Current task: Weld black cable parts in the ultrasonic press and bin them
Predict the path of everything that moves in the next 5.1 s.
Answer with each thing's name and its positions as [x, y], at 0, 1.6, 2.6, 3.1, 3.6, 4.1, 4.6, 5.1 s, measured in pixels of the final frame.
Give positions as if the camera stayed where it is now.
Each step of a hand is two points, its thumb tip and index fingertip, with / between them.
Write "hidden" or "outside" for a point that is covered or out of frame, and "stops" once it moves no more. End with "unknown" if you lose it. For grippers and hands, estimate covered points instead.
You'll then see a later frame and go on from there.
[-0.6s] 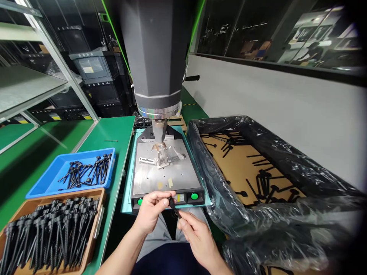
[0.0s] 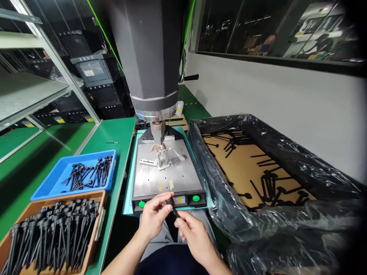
black cable part with round head: [173, 209] [155, 161] stops
clear plastic film: [168, 155] [155, 151] [157, 151] [160, 151] stops
left hand: [170, 206]/[172, 196] [147, 154]/[156, 152] [147, 152]/[156, 152] [149, 153]/[155, 151] [148, 152]/[154, 150] [149, 153]/[150, 148] [150, 154]/[149, 148] [151, 155]/[151, 150]
right hand: [178, 217]/[172, 212] [162, 152]/[162, 147] [164, 151]/[162, 146] [174, 148]/[170, 148] [175, 150]/[171, 150] [176, 150]/[169, 152] [180, 148]/[174, 148] [180, 150]/[176, 150]

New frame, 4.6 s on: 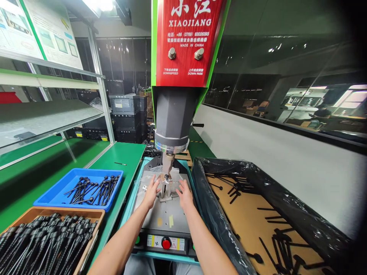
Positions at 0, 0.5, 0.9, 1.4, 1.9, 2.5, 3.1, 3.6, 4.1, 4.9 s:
black cable part with round head: [165, 188] [165, 188] [165, 188] [165, 188] [165, 188] [165, 188] [165, 188] [165, 188] [165, 188] [165, 178]
clear plastic film: [167, 181] [167, 182] [171, 182] [171, 182] [171, 182] [171, 182] [171, 182] [169, 184] [157, 184] [151, 182]
left hand: [158, 180]/[156, 174] [158, 182]/[158, 177] [158, 188]/[160, 187] [141, 217]/[142, 216] [136, 235]/[129, 226] [134, 232]/[128, 224] [163, 198]/[163, 198] [151, 188]/[153, 189] [153, 184]/[152, 182] [155, 183]/[154, 180]
right hand: [186, 180]/[179, 180] [185, 183]/[180, 182] [185, 185]/[181, 187] [197, 217]/[199, 217] [198, 245]/[207, 234] [198, 247]/[209, 234] [198, 247]/[209, 234] [195, 234]/[196, 228] [163, 190]/[161, 186] [166, 177]/[166, 174]

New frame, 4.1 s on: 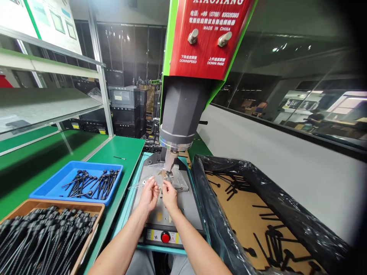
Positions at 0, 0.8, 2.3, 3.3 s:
black cable part with round head: [168, 176] [168, 175] [170, 217] hidden
small black cap: hidden [169, 173] [167, 217] hidden
clear plastic film: [158, 180] [153, 178] [170, 180] [170, 180]
left hand: [155, 180]/[153, 177] [157, 179]/[156, 175] [169, 224]/[169, 221] [65, 247]/[66, 253]
right hand: [164, 186]/[162, 182] [168, 173]/[167, 170] [166, 223]/[169, 212] [144, 256]/[142, 252]

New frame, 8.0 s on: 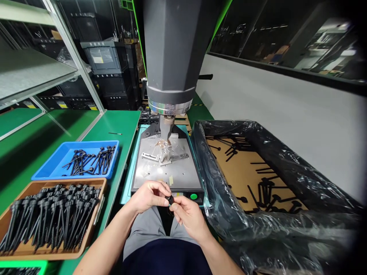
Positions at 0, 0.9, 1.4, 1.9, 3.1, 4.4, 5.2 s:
clear plastic film: [165, 150] [165, 150] [165, 150] [165, 150] [161, 150] [153, 144] [157, 145]
black cable part with round head: [171, 202] [179, 205] [179, 194] [168, 179] [166, 159] [162, 154] [164, 155]
small black cap: [170, 199] [176, 187] [178, 180] [166, 166] hidden hidden hidden
left hand: [170, 206]/[169, 197] [174, 190]/[177, 184] [172, 171]/[170, 165] [158, 171]/[152, 164] [152, 154]/[154, 151] [147, 147]/[150, 145] [144, 146]/[146, 144]
right hand: [172, 202]/[171, 207] [177, 186]/[172, 185] [179, 181]/[177, 179] [164, 166]/[166, 157] [167, 153]/[167, 147] [162, 145]/[164, 141] [174, 143]/[170, 142]

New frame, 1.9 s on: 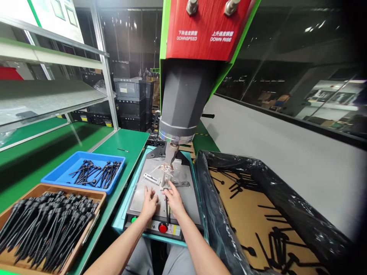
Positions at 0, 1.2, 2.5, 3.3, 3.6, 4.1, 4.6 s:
clear plastic film: [167, 173] [164, 173] [157, 165] [161, 167] [162, 169] [163, 171] [168, 174]
black cable part with round head: [167, 205] [165, 184] [160, 178] [166, 177] stops
left hand: [158, 195]/[153, 186] [155, 175]/[157, 172] [152, 168]/[154, 166] [149, 166]/[151, 165] [149, 167]/[151, 166] [149, 170]/[151, 171] [149, 176]/[154, 179]
right hand: [165, 189]/[168, 181] [169, 176]/[170, 171] [165, 167]/[168, 164] [177, 168]/[174, 166] [178, 168]/[173, 168] [178, 171]/[172, 170] unknown

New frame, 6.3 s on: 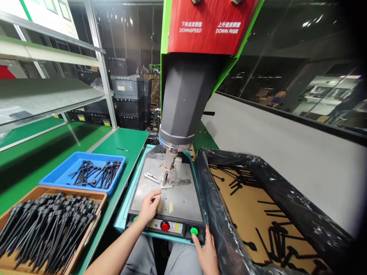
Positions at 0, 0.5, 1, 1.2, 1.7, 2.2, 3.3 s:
clear plastic film: [169, 174] [165, 173] [159, 171] [156, 166] [155, 165] [161, 171] [167, 172]
black cable part with round head: [166, 177] [166, 177] [166, 177] [166, 177] [166, 170] [166, 185] [167, 211]
small black cap: hidden hidden hidden [170, 165] [170, 165] [173, 174] [167, 207]
left hand: [160, 196]/[161, 193] [155, 176]/[156, 175] [157, 170]/[154, 169] [157, 169]/[154, 168] [159, 168]/[156, 165] [161, 172]/[158, 169] [168, 213]/[171, 212]

